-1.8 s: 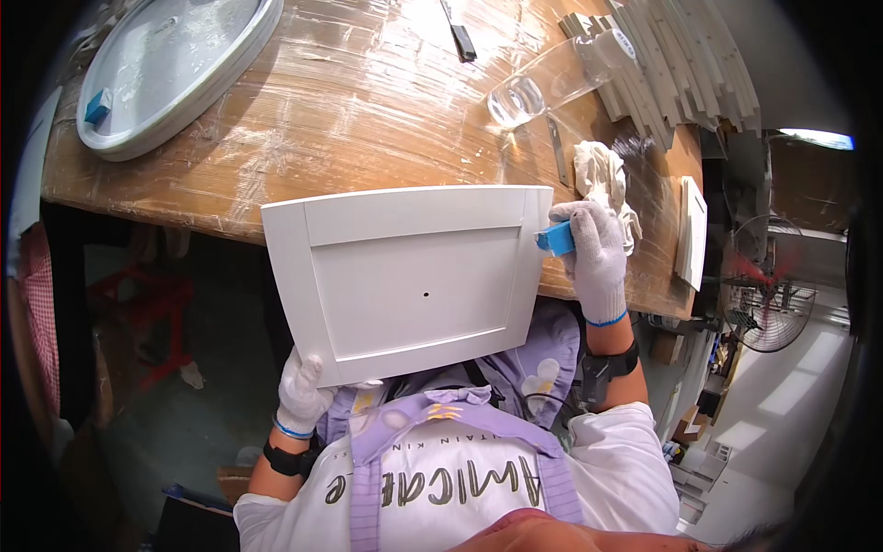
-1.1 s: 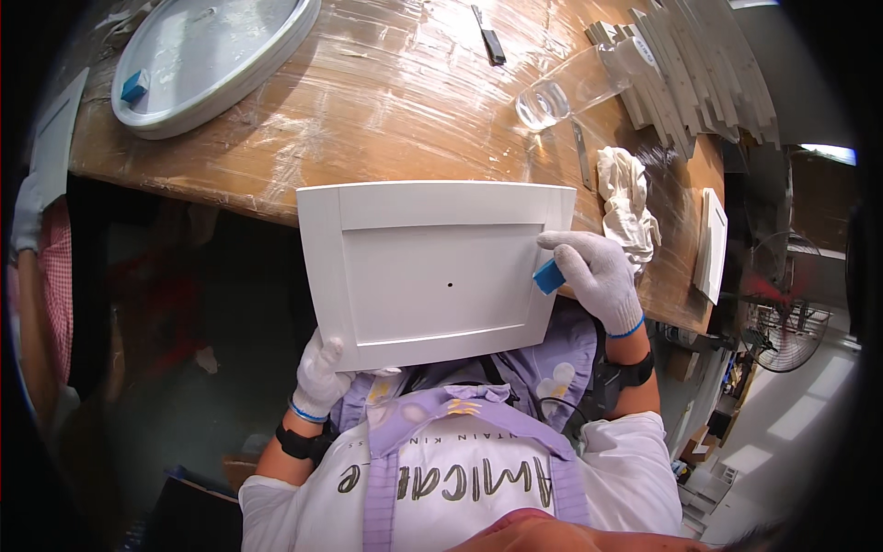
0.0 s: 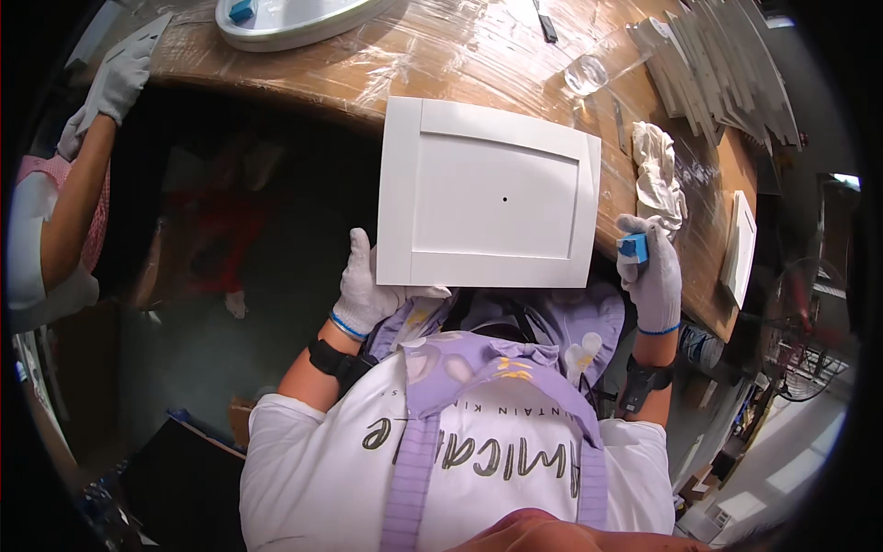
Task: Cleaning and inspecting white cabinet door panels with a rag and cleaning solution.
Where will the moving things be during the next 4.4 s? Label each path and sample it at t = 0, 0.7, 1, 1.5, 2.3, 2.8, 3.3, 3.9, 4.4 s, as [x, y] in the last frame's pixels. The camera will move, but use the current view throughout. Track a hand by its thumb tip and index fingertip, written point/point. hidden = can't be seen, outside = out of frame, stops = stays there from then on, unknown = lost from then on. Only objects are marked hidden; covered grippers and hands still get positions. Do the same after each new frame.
white cabinet door panel: [497, 196] [492, 200] [482, 209] [503, 198] [537, 223] [537, 212] [539, 189] [567, 193] [579, 193]
small blue block: [633, 248] [409, 7] outside outside stops
crumpled white rag: [658, 177] [658, 177] [658, 177] [658, 177] [658, 177] [667, 183] [698, 232] stops
thin metal scraper blade: [620, 127] [620, 127] [620, 127] [620, 127] [620, 127] [620, 127] [620, 127] [625, 105] [557, 187]
left hand: [348, 224]/[427, 223] [359, 225]/[430, 226] [358, 236]/[423, 236] [403, 259]/[431, 234] [425, 218]/[440, 200] [431, 199]/[452, 192] [457, 165]/[438, 136] [469, 159]/[463, 139] [489, 112]/[517, 102]
right hand: [655, 221]/[621, 220] [417, 29]/outside [327, 24]/outside [603, 205]/[609, 194] [627, 246]/[627, 222] [667, 178]/[676, 164] [635, 145]/[633, 143] [613, 113]/[614, 109] [557, 206]/[546, 187]

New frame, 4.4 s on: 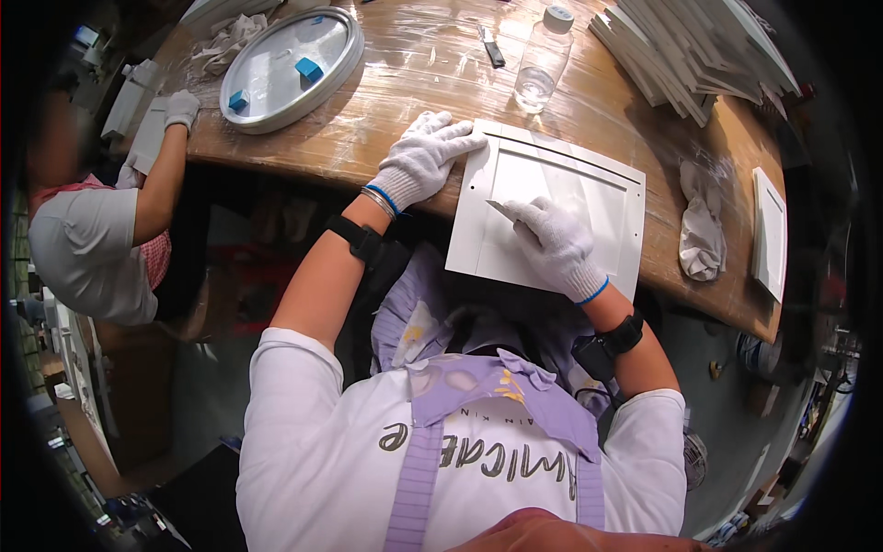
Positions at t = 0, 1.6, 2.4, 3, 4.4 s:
thin metal scraper blade: [502, 210] [447, 309] [508, 251] [469, 265] [628, 272]
left hand: [452, 151]/[476, 136] [469, 148]/[484, 137] [485, 157]/[484, 131] [483, 154]/[483, 129] [477, 153]/[464, 114]
right hand: [523, 227]/[508, 211] [493, 313]/[465, 294] [516, 286]/[516, 246] [500, 293]/[489, 256] [630, 293]/[612, 270]

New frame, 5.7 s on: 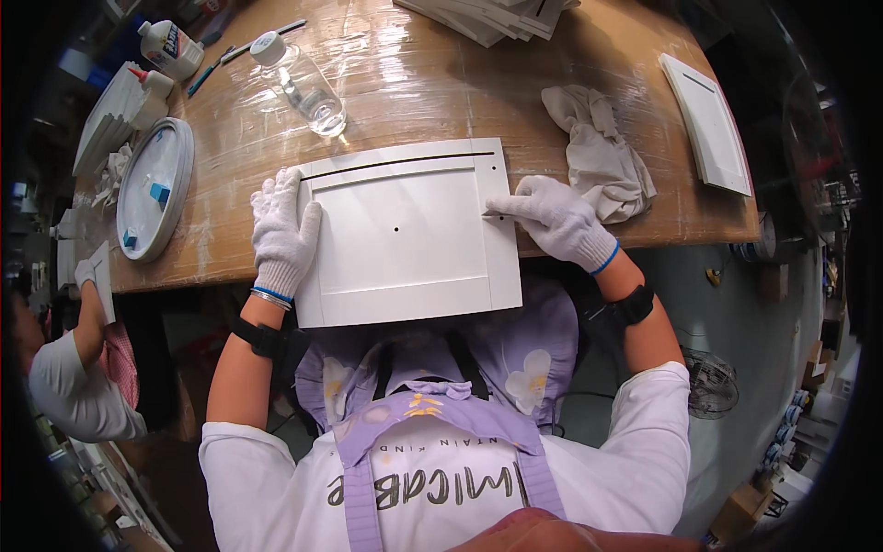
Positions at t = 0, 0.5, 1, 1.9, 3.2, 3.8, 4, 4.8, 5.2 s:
thin metal scraper blade: [491, 214] [480, 143] [486, 144] [477, 143] [484, 158] [482, 168] [483, 162] [487, 197] [488, 151]
right hand: [518, 216]/[490, 208] [513, 150]/[484, 134] [514, 159]/[484, 143] [508, 149]/[480, 135] [519, 169]/[486, 152] [517, 174]/[486, 162] [518, 168]/[485, 156] [519, 200]/[486, 188] [515, 151]/[496, 133]

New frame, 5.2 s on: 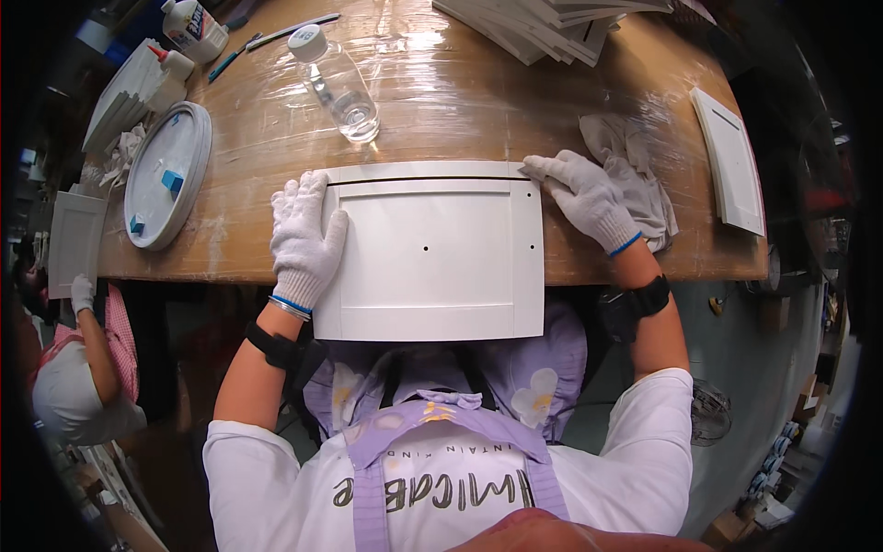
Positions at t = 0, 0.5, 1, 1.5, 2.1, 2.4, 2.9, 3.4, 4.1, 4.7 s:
thin metal scraper blade: [524, 171] [541, 181] [357, 217] [351, 225] [354, 250] [352, 241] [357, 202] [350, 252] [357, 324] [366, 277]
right hand: [552, 174]/[535, 154] [555, 199]/[547, 171] [385, 231]/[354, 211] [384, 232]/[353, 223] [382, 255]/[354, 247] [379, 249]/[356, 235] [383, 208]/[360, 192] [384, 266]/[355, 248] [403, 329]/[358, 316] [396, 289]/[370, 271]

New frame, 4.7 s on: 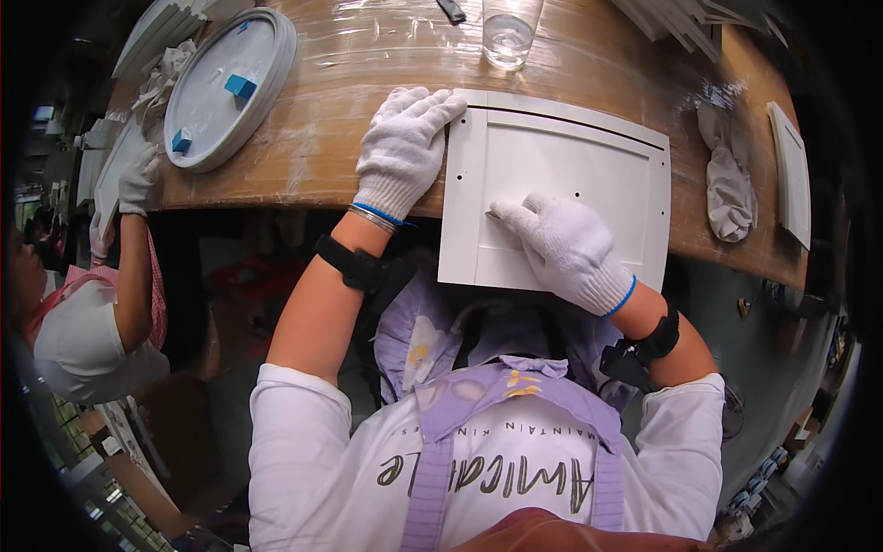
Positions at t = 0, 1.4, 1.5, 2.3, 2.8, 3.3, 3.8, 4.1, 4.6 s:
white cabinet door panel: [564, 195] [564, 195] [564, 195] [563, 204] [603, 210] [602, 206] [600, 207] [600, 218] [606, 222]
thin metal scraper blade: [493, 214] [473, 248] [471, 254] [602, 241] [572, 255] [619, 192] [486, 168] [487, 118] [522, 86]
left hand: [441, 121]/[460, 103] [445, 121]/[460, 101] [444, 121]/[460, 101] [445, 124]/[462, 103] [485, 149]/[491, 117] [490, 238]/[530, 221] [529, 260]/[533, 266] [528, 272]/[530, 274] [529, 281]/[535, 280]
right hand: [526, 231]/[499, 207] [510, 261]/[486, 241] [511, 263]/[485, 244] [615, 258]/[613, 233] [567, 296]/[561, 258] [626, 208]/[627, 189] [522, 167]/[497, 156] [519, 131]/[494, 120] [539, 109]/[524, 94]

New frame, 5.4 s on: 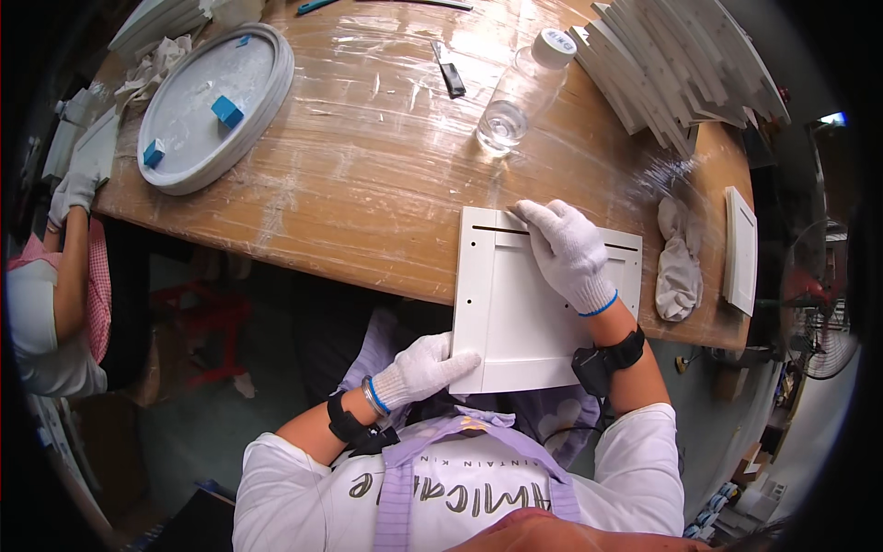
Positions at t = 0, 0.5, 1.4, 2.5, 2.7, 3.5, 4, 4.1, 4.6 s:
white cabinet door panel: [549, 304] [542, 306] [553, 303] [546, 304] [563, 311] [502, 263] [503, 264] [504, 265] [504, 276]
small blue block: [226, 112] [226, 112] [226, 112] [226, 112] [226, 112] [226, 112] [232, 104] [247, 98] [297, 174]
crumpled white rag: [677, 262] [677, 262] [540, 263] [614, 353] [512, 335] [664, 302] stops
thin metal scraper blade: [516, 214] [612, 160] hidden hidden hidden hidden [642, 202] stops
left hand: [476, 356]/[478, 352] [465, 359]/[469, 350] [437, 317]/[472, 315] [413, 308]/[470, 313] [394, 310]/[458, 311] [403, 312]/[423, 306] [255, 99]/[219, 121] [263, 110]/[230, 113] [302, 192]/[296, 153]
right hand: [528, 230]/[515, 214] [610, 171]/[618, 161] [444, 278]/[467, 228] [611, 322]/[619, 294] [424, 395]/[406, 364] [576, 244]/[605, 212] [581, 257]/[606, 225] [581, 259]/[608, 227] [584, 263]/[610, 230]

